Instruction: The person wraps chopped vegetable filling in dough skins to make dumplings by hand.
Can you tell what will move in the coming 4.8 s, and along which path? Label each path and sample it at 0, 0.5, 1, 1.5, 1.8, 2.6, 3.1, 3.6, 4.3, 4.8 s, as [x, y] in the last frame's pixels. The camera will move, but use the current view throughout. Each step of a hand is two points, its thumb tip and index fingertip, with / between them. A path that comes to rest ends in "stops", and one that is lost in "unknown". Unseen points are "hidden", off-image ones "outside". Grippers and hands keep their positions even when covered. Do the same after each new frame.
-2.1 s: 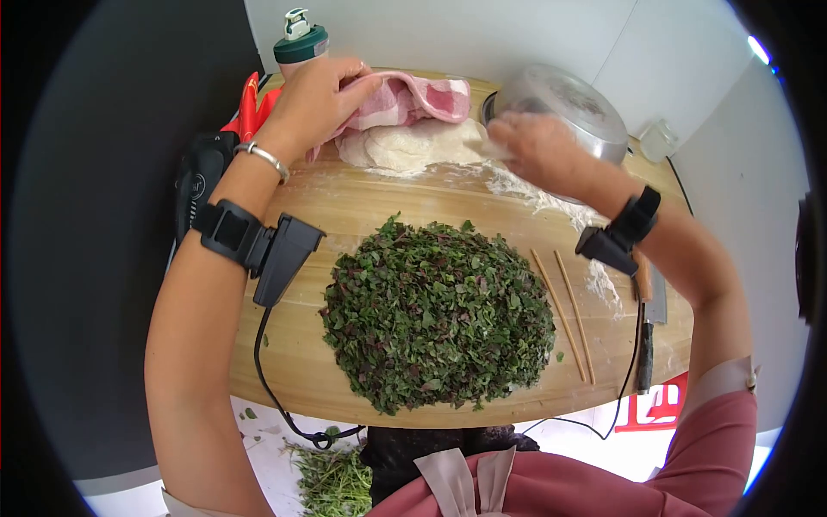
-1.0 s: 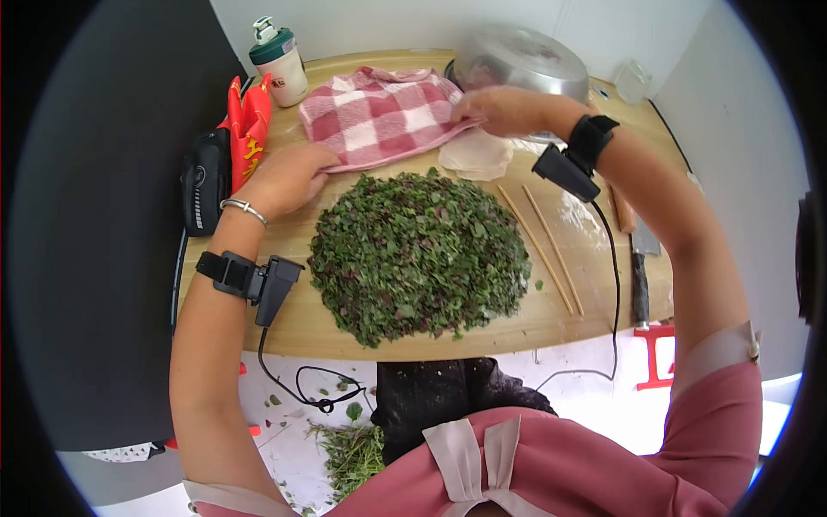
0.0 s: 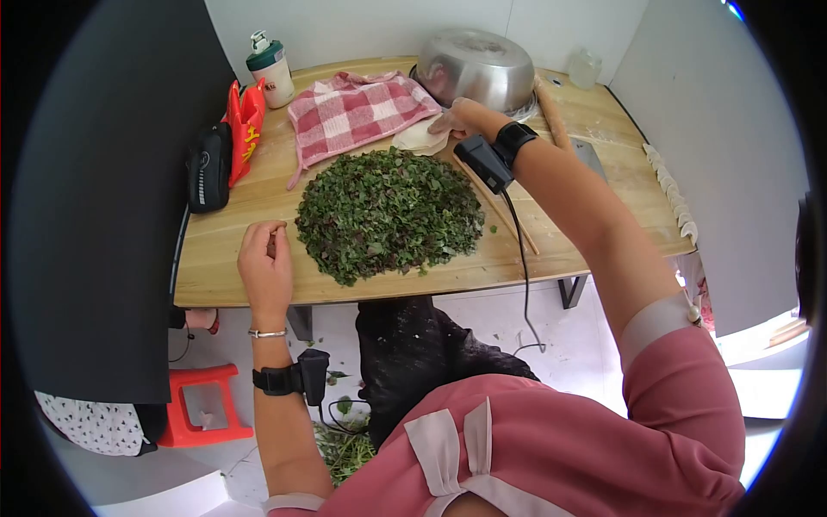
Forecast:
stack of round dough wrappers: [421, 137] [463, 129] [456, 137] stops
single dumpling wrapper: hidden hidden hidden hidden [469, 120] [480, 145] [477, 182] [494, 164] [432, 196] [379, 205]
pair of wooden chopsticks: [501, 211] [501, 211] [501, 211] [501, 211] [501, 211] [501, 211] [501, 211] [501, 211] [493, 191] [501, 193]
left hand: [280, 231]/[280, 226] [278, 231]/[280, 227] [281, 231]/[282, 229] [279, 230]/[280, 229] [278, 232]/[280, 228] [395, 190]/[399, 179] [465, 162]/[461, 159] [440, 156]/[451, 142] [405, 187]/[422, 167] [344, 200]/[365, 173]
right hand: [431, 133]/[440, 132] [468, 111]/[472, 109] [471, 121]/[479, 113] [449, 137]/[459, 129] [470, 105]/[466, 109] [482, 105]/[470, 110] [496, 183]/[488, 172] [495, 145]/[483, 149] [525, 231]/[536, 224] [540, 221]/[543, 218]

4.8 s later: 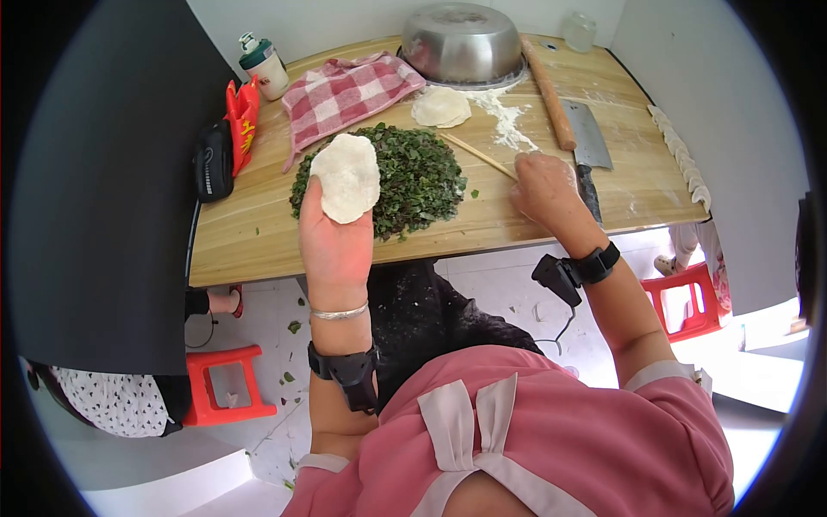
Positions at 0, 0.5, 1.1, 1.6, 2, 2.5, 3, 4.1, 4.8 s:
single dumpling wrapper: [346, 177] [324, 197] [296, 209] [272, 220] [315, 209] [351, 200] [351, 205] [392, 184] [381, 190]
pair of wooden chopsticks: [488, 159] [508, 147] [439, 130] [446, 123] [505, 125] [486, 149] [485, 138] [471, 157] [488, 135]
left hand: [312, 176]/[333, 150] [290, 197]/[307, 171] [264, 216]/[280, 184] [248, 231]/[258, 200] [287, 211]/[300, 181] [320, 197]/[336, 169] [319, 203]/[341, 176] [354, 177]/[383, 154] [350, 182]/[370, 162]
right hand: [525, 184]/[528, 180] [538, 160]/[538, 160] [451, 113]/[458, 109] [433, 125]/[448, 139] [520, 105]/[507, 111] [508, 129]/[492, 135] [507, 115]/[488, 125] [503, 127]/[483, 138] [517, 112]/[496, 120]

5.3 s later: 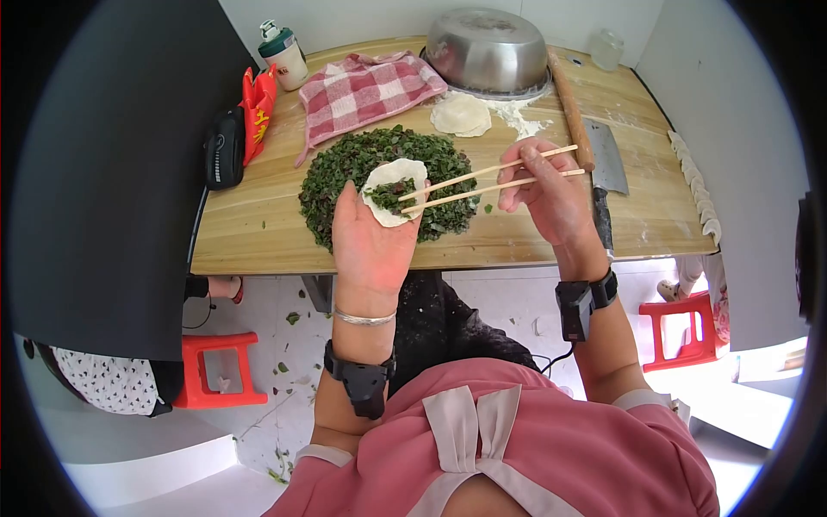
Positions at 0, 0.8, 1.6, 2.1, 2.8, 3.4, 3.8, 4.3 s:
single dumpling wrapper: [394, 193] [372, 196] [389, 198] [430, 199] [426, 176] [467, 189] [484, 203] [482, 205]
pair of wooden chopsticks: [492, 180] [550, 157] [518, 173] stops
left hand: [352, 182]/[390, 162] [328, 190]/[364, 165] [341, 192]/[381, 168] [375, 188]/[428, 165] [426, 183]/[424, 155] [481, 196]/[478, 177] [485, 203]/[486, 186] [483, 209]/[485, 196]
right hand: [532, 146]/[508, 157] [566, 133]/[548, 144] [541, 174]/[522, 181] [459, 233]/[456, 218] [453, 168]/[459, 162] [496, 179]/[509, 171] [516, 230]/[525, 215] [502, 226]/[516, 220]

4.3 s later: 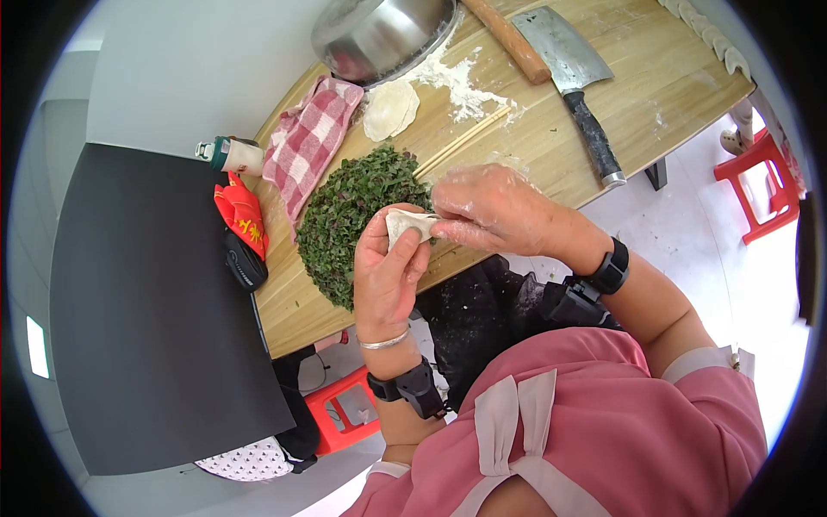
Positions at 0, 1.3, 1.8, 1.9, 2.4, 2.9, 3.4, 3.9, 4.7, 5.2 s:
single dumpling wrapper: [410, 226] [419, 233] [418, 232] [416, 230] [421, 226] [441, 190] [423, 221] [424, 226] [424, 222] [418, 221]
left hand: [413, 229]/[415, 209] [438, 235]/[430, 214] [432, 233]/[426, 212] [433, 235]/[426, 213] [436, 236]/[422, 202] [435, 221]/[434, 175] [430, 230]/[420, 201] [433, 237]/[422, 207] [430, 230]/[421, 204] [428, 228]/[422, 204]
right hand: [441, 235]/[459, 215] [436, 232]/[453, 216] [440, 232]/[458, 212] [440, 230]/[454, 213] [439, 227]/[455, 214] [448, 217]/[459, 206] [469, 227]/[471, 200] [462, 236]/[451, 202] [455, 227]/[454, 201] [450, 215]/[450, 205]

